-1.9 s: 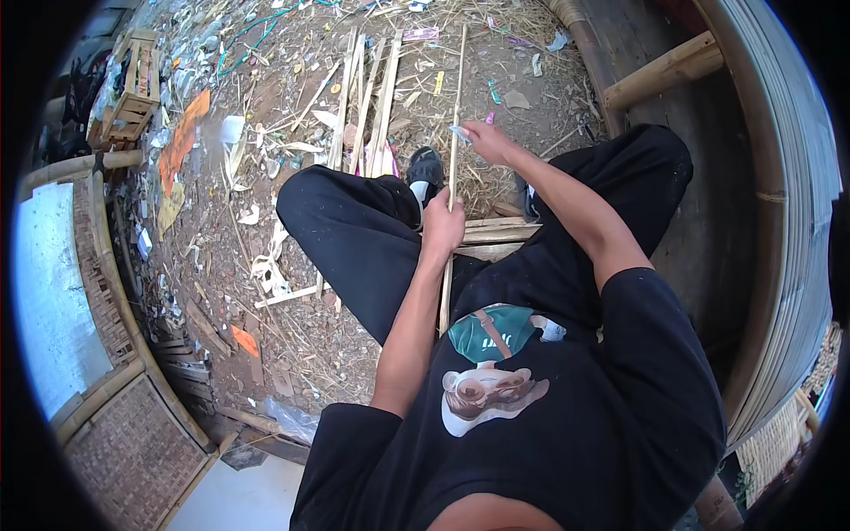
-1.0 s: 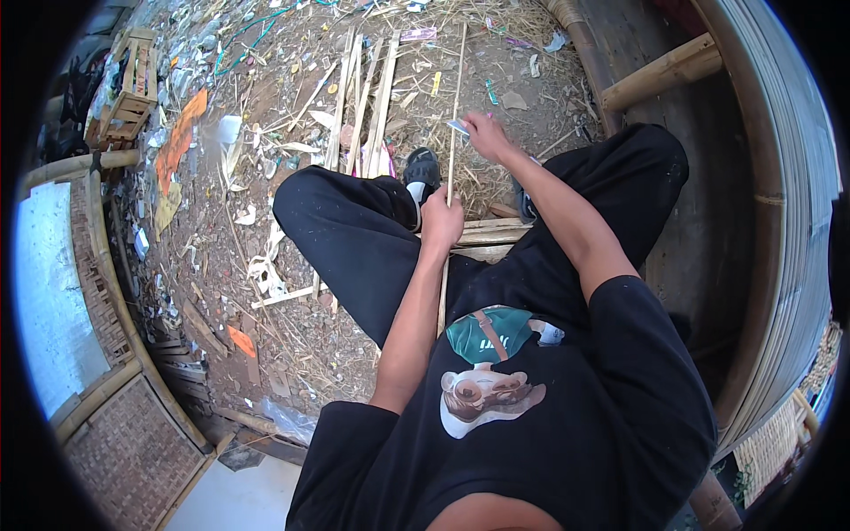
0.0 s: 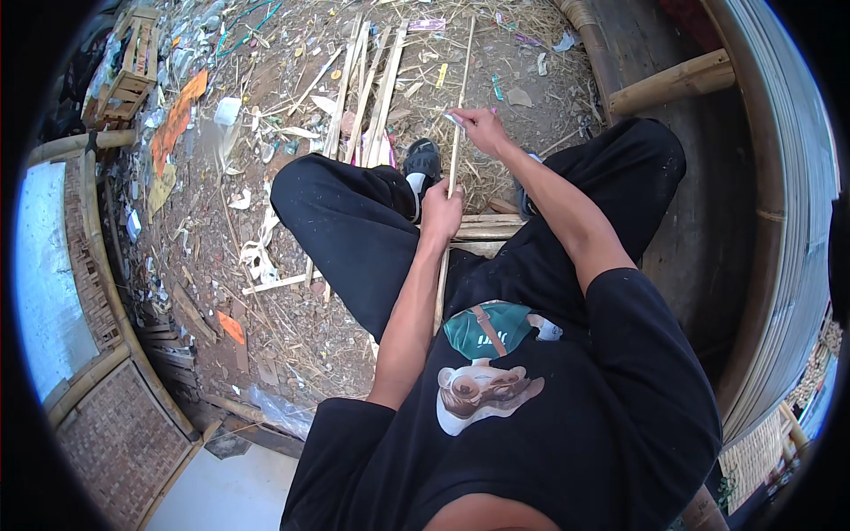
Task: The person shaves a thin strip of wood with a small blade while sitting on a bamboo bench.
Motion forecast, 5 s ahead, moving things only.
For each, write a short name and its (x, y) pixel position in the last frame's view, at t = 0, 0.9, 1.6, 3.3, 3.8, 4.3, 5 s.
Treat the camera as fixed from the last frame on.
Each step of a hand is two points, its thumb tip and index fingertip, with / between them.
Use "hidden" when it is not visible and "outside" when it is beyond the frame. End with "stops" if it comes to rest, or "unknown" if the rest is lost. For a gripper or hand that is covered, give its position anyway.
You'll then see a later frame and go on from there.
small knife: (457, 121) (478, 99) (465, 114) (465, 121) (468, 122) (470, 119) (477, 95)
right hand: (459, 116)/(450, 109) (481, 97)/(474, 91) (472, 108)/(456, 100) (468, 118)/(472, 123) (466, 119)/(471, 130) (475, 111)/(479, 118) (478, 96)/(481, 112)

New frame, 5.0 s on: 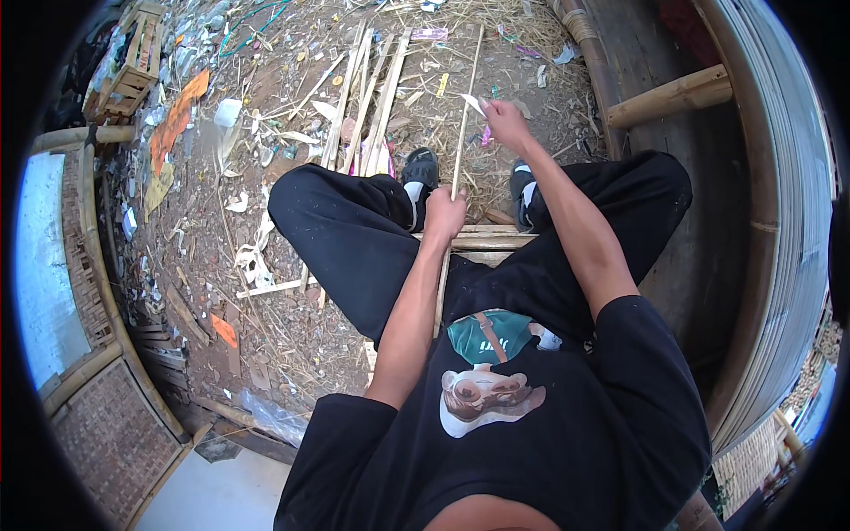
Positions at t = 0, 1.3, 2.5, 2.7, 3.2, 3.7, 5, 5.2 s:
small knife: (477, 105) (460, 147) (463, 145) (461, 142) (465, 140) (471, 135) (471, 150) (461, 151)
left hand: (463, 187)/(459, 196) (460, 185)/(455, 195) (444, 140)/(458, 156) (443, 138)/(459, 150) (450, 129)/(460, 149) (455, 122)/(462, 134) (459, 137)/(457, 147) (453, 136)/(455, 147)
right hand: (478, 106)/(480, 122) (467, 142)/(467, 143) (468, 140)/(470, 136) (470, 139)/(471, 136) (472, 137)/(474, 140) (473, 135)/(474, 143) (474, 149)/(473, 152) (470, 151)/(469, 153)

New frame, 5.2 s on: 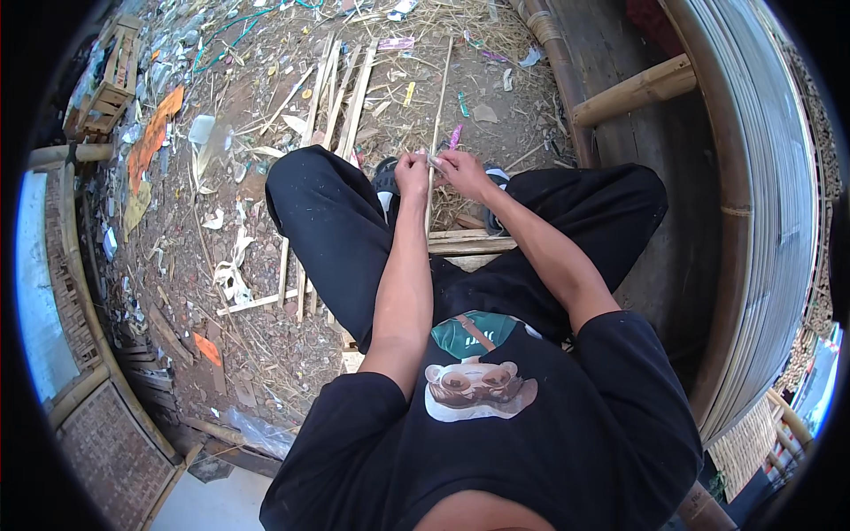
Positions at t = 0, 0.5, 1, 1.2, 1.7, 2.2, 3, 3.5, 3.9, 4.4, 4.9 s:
small knife: (432, 159) (438, 141) (433, 138) (433, 139) (435, 142) (440, 147) (433, 151) (435, 153) (437, 157) (436, 163) (436, 156)
left hand: (424, 145)/(426, 155) (430, 157)/(447, 168) (430, 156)/(445, 163) (424, 150)/(444, 165) (416, 127)/(426, 134) (422, 132)/(423, 144) (413, 136)/(419, 148) (418, 140)/(422, 154) (420, 143)/(423, 158) (421, 148)/(425, 163) (418, 140)/(425, 156)
right hand: (440, 159)/(439, 161) (446, 139)/(448, 145) (440, 140)/(442, 142) (440, 141)/(441, 144) (440, 141)/(441, 144) (448, 143)/(446, 143) (439, 147)/(439, 151) (442, 150)/(444, 154) (444, 154)/(446, 159) (443, 160)/(444, 165) (441, 148)/(444, 153)

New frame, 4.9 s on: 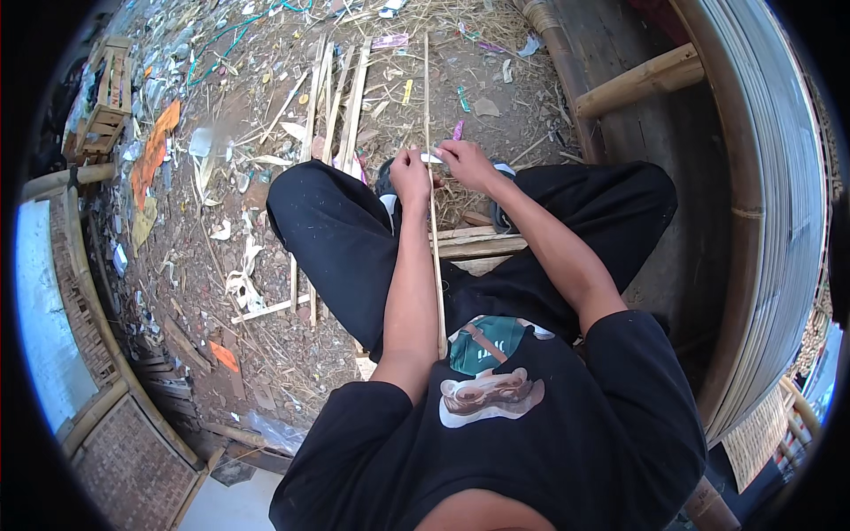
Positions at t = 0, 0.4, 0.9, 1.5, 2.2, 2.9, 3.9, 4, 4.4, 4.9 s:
small knife: (433, 158) (433, 157) (429, 154) (431, 161) (430, 161) (431, 161) (429, 171) (431, 172) (430, 182) (429, 206)
left hand: (413, 143)/(422, 158) (413, 144)/(419, 160) (408, 140)/(415, 157) (409, 149)/(420, 160) (409, 145)/(420, 160) (409, 149)/(417, 161) (408, 153)/(414, 171) (409, 155)/(415, 172) (407, 164)/(413, 180) (407, 189)/(413, 204)
right hand: (438, 149)/(442, 153) (436, 142)/(440, 145) (437, 145)/(443, 152) (438, 154)/(438, 158) (434, 156)/(442, 167) (435, 151)/(444, 163) (435, 162)/(445, 180) (435, 164)/(446, 182) (435, 172)/(447, 191) (433, 199)/(446, 218)

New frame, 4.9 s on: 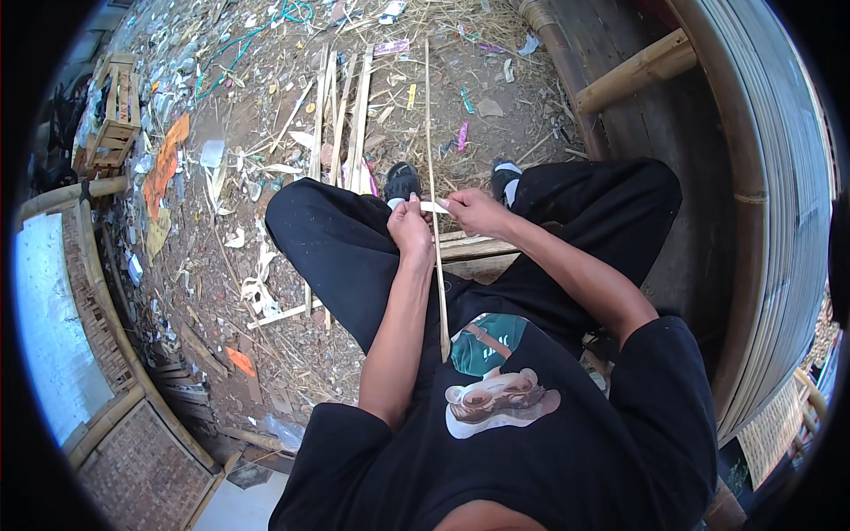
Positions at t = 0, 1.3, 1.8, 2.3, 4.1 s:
long thin bamboo strip: (433, 199) (433, 199) (428, 189) (439, 98) (438, 125)
small knife: (436, 207) (446, 304) (438, 298) (435, 169) (443, 95)
left hand: (413, 191)/(420, 206) (419, 286)/(427, 302) (462, 335)/(451, 307) (447, 194)/(449, 184) (455, 219)/(439, 197)
right hand: (440, 200)/(454, 218) (455, 296)/(467, 309) (454, 295)/(457, 300) (443, 158)/(453, 166) (448, 95)/(452, 98)

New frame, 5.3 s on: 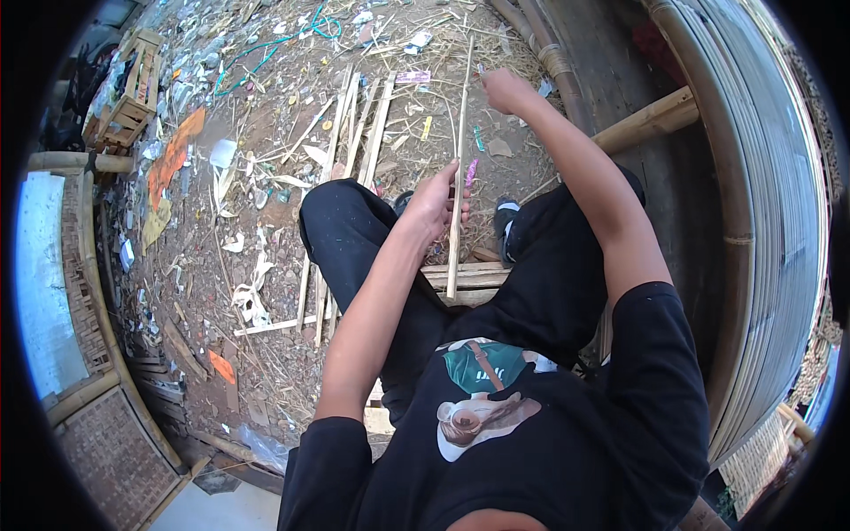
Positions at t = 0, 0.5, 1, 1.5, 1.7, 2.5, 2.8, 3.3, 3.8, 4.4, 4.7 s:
long thin bamboo strip: (460, 166) (460, 145) (452, 175) (462, 194) (458, 196) (455, 197) (456, 200) (450, 201) stops
small knife: (481, 72) (469, 92) (441, 121) (438, 139) (438, 151) (453, 137) (454, 136) (452, 140) stops
left hand: (456, 160)/(464, 175) (455, 136)/(466, 157) (431, 139)/(443, 142) (421, 114)/(440, 126) (417, 123)/(444, 134) (433, 132)/(454, 137) (440, 134)/(454, 140) (434, 131)/(449, 143) (437, 125)/(441, 136) stops
right hand: (492, 91)/(491, 88) (475, 87)/(474, 93) (449, 115)/(449, 124) (446, 133)/(438, 143) (448, 144)/(438, 153) (460, 132)/(459, 140) (463, 130)/(468, 133) (458, 135)/(460, 139) stops

